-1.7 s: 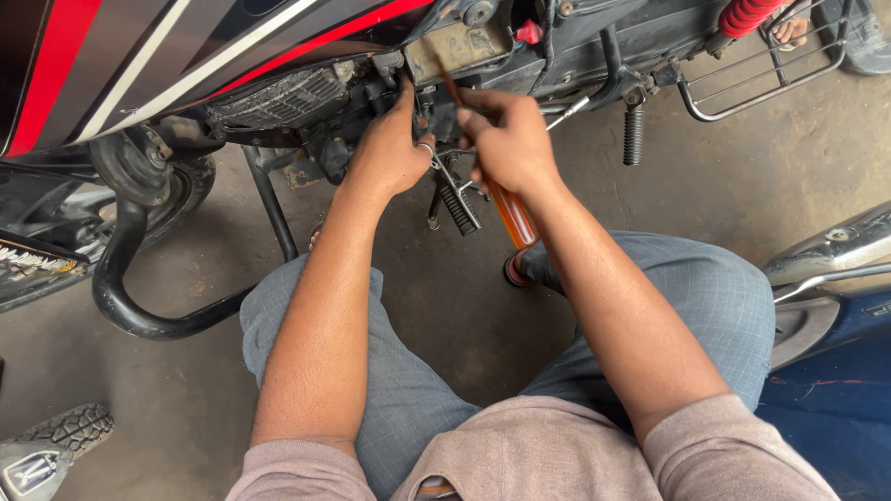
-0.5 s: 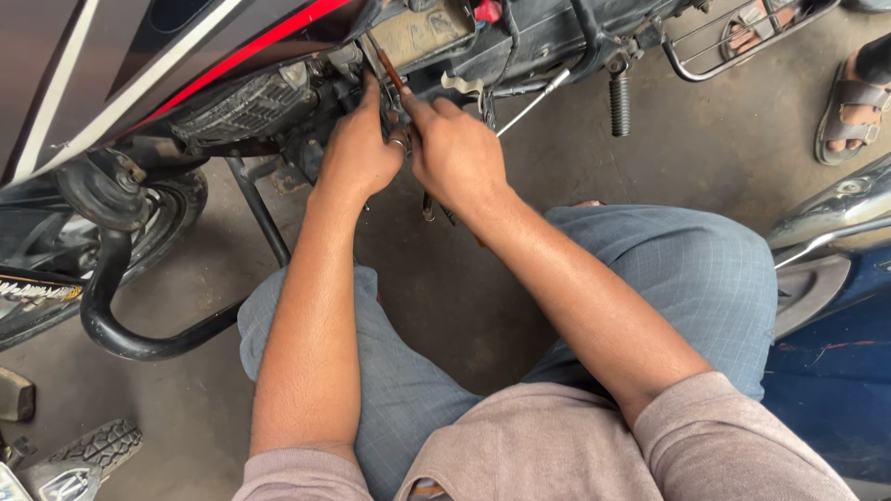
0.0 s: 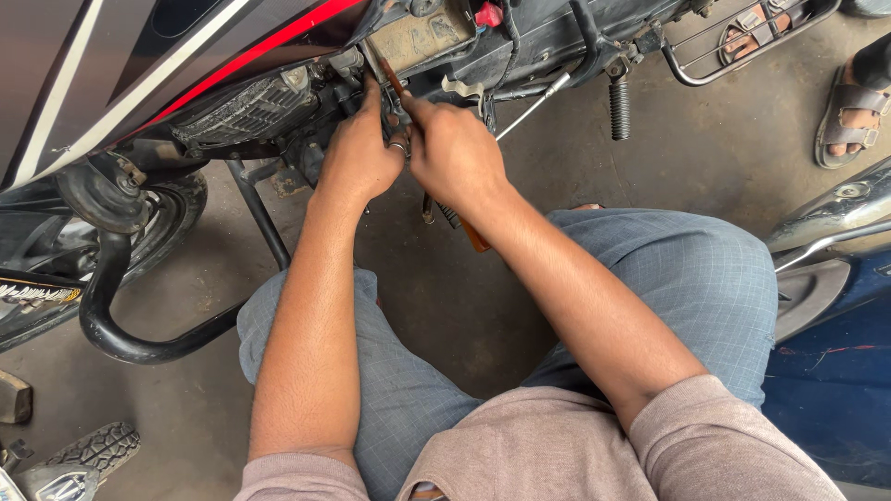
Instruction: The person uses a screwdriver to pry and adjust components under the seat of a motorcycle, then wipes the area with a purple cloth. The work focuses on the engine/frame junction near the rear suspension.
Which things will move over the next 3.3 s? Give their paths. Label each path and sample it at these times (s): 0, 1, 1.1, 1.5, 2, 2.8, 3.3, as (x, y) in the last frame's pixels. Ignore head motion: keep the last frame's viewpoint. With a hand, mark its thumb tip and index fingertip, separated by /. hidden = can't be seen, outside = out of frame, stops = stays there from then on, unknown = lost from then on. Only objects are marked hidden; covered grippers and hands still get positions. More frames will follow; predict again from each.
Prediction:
orange-handled screwdriver: (429, 147) (523, 91) (496, 92) (519, 86) (508, 100) (542, 104) (540, 146)
left hand: (396, 144)/(364, 73) (403, 140)/(364, 73) (404, 139)/(366, 72) (405, 140)/(366, 68) (405, 141)/(372, 81) outside/(677, 478) (639, 493)/(656, 463)
right hand: (416, 130)/(407, 95) (486, 74)/(465, 36) (479, 78)/(454, 41) (478, 69)/(456, 42) (487, 102)/(461, 66) (559, 128)/(523, 81) (519, 141)/(511, 102)

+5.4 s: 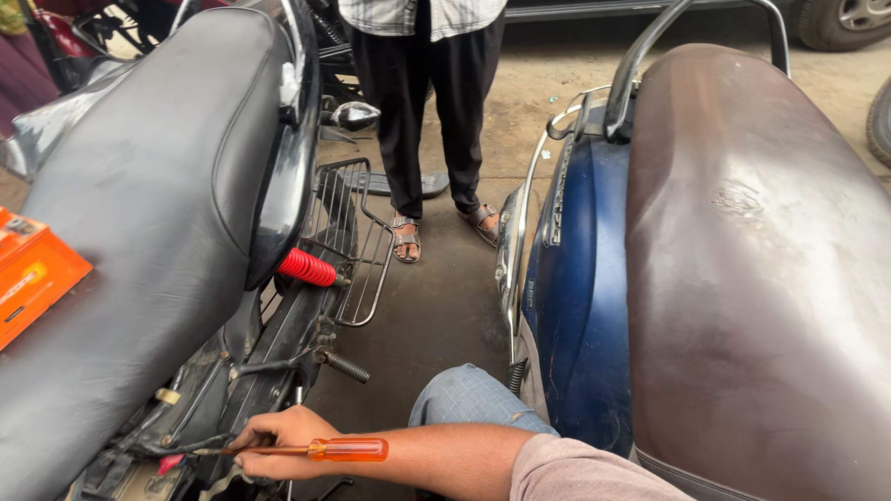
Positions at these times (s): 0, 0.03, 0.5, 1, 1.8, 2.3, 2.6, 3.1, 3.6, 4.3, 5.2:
orange-handled screwdriver: (292, 451) (291, 449) (292, 448) (300, 446) (317, 434) (322, 430) (321, 432) (319, 431) (333, 432) (275, 459) (258, 434)
right hand: (229, 463)/(229, 455) (229, 464)/(229, 455) (233, 460)/(233, 454) (240, 462)/(236, 452) (256, 451)/(256, 445) (260, 448)/(259, 444) (260, 450)/(259, 444) (255, 450)/(255, 444) (257, 465)/(255, 458) (221, 498)/(202, 496) (205, 481)/(198, 476)

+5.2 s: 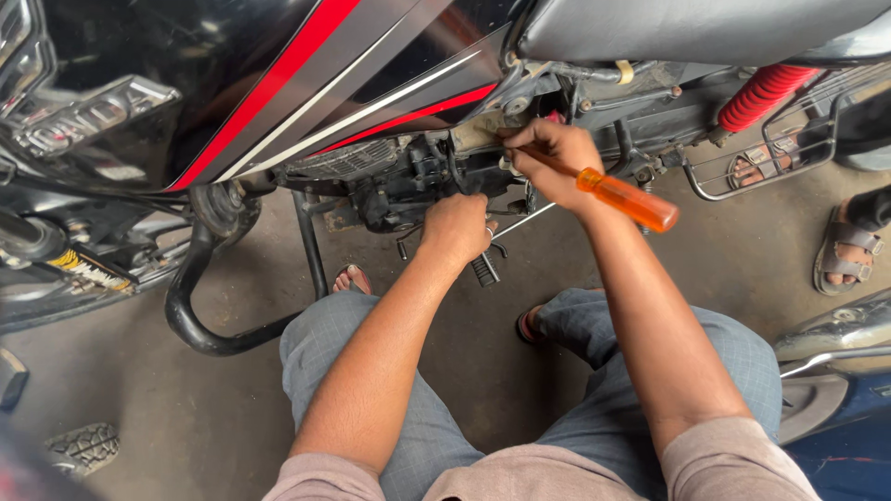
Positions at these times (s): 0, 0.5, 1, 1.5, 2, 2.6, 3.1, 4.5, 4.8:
orange-handled screwdriver: (576, 174) (587, 171) (578, 188) (565, 204) (551, 203) (513, 211) (504, 202) (542, 208) (582, 205)
left hand: (494, 225)/(477, 217) (494, 225)/(479, 217) (491, 225)/(475, 216) (490, 227)/(474, 216) (491, 226)/(476, 214) (484, 229)/(472, 220) (469, 232)/(463, 225) (488, 227)/(469, 213) (489, 224)/(472, 211)
right hand: (518, 157)/(517, 147) (515, 159)/(518, 150) (516, 170)/(517, 161) (508, 168)/(512, 157) (501, 177)/(500, 163) (475, 170)/(480, 157) (460, 163)/(468, 152) (510, 155)/(519, 150) (540, 144)/(544, 149)

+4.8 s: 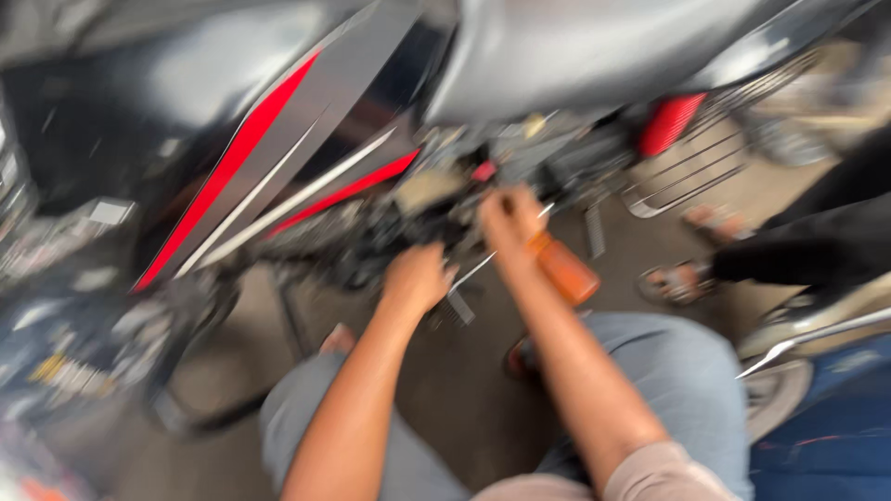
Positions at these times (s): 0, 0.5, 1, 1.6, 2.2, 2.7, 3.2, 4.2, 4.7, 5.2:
orange-handled screwdriver: (533, 238) (476, 227) (486, 239) (466, 264) (464, 263) (580, 308) (639, 259) (659, 236) (658, 240) (627, 244)
left hand: (454, 268)/(437, 259) (449, 268)/(428, 260) (451, 268)/(435, 257) (450, 273)/(433, 266) (448, 290)/(432, 267) (461, 302)/(442, 252) (495, 357)/(500, 311) (480, 371)/(482, 333) (485, 379)/(484, 346) (500, 403)/(507, 370)
right hand: (485, 190)/(490, 194) (457, 192)/(466, 187) (448, 199)/(455, 192) (438, 214)/(442, 205) (427, 219)/(433, 213) (525, 290)/(512, 269) (583, 243)/(579, 238) (594, 209)/(593, 205) (590, 213)/(588, 210) (597, 234)/(592, 233)

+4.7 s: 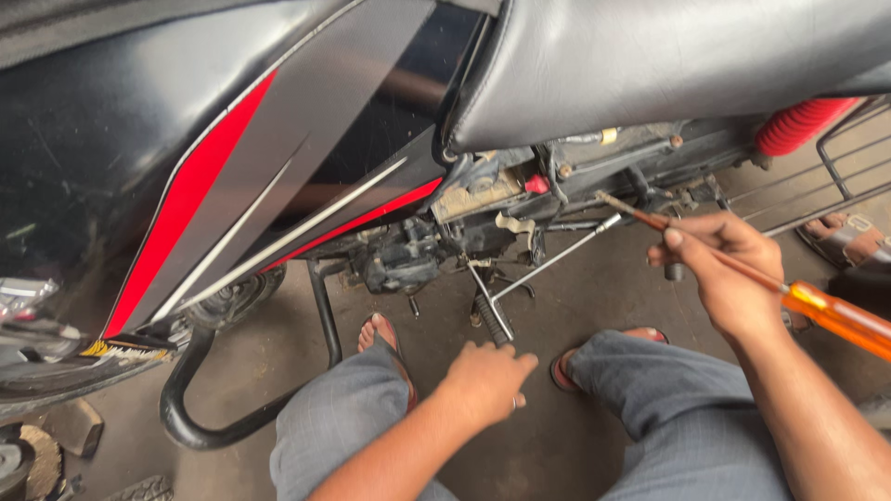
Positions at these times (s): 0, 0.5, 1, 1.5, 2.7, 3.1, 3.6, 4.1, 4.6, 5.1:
orange-handled screwdriver: (766, 281) (720, 282) (720, 300) (656, 262) (660, 254) (631, 263) (712, 296) (548, 262) (526, 264) (497, 270)
left hand: (521, 406)/(524, 367) (536, 431)/(548, 393) (525, 431)/(529, 389) (499, 377)/(493, 347) (452, 328)/(433, 312) (466, 322)/(449, 303) (476, 319)/(473, 299) (484, 324)/(469, 304) (486, 331)/(470, 308) (485, 333)/(470, 311)
right hand: (674, 234)/(672, 229) (680, 263)/(674, 261) (630, 283)/(627, 270) (617, 280)/(609, 267) (624, 277)/(616, 269) (604, 292)/(592, 285) (633, 247)/(630, 229) (507, 238)/(510, 219) (478, 231)/(483, 218) (466, 234)/(475, 219)

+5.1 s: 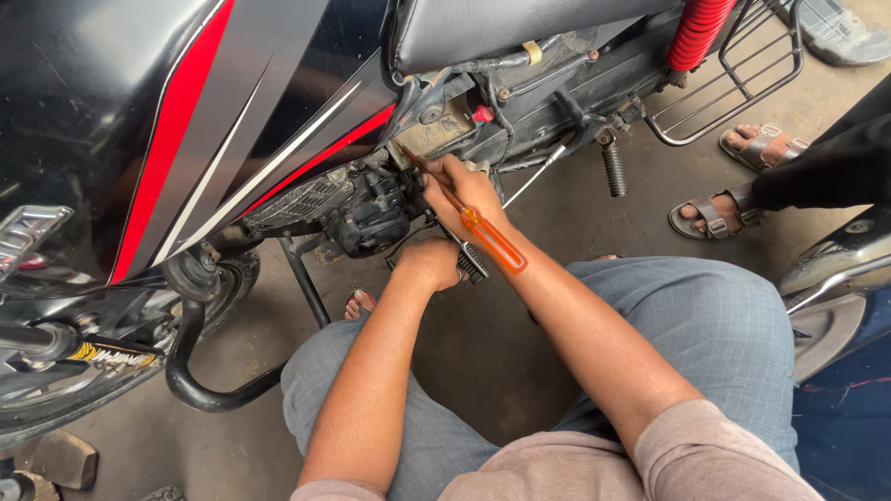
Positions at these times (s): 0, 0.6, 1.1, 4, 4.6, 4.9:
orange-handled screwdriver: (462, 210) (489, 207) (523, 294) hidden hidden hidden
right hand: (429, 181)/(434, 167) (459, 175)/(464, 164) (526, 321)/(517, 314) (560, 152)/(586, 118) (566, 147)/(588, 115) (559, 153)/(583, 121)

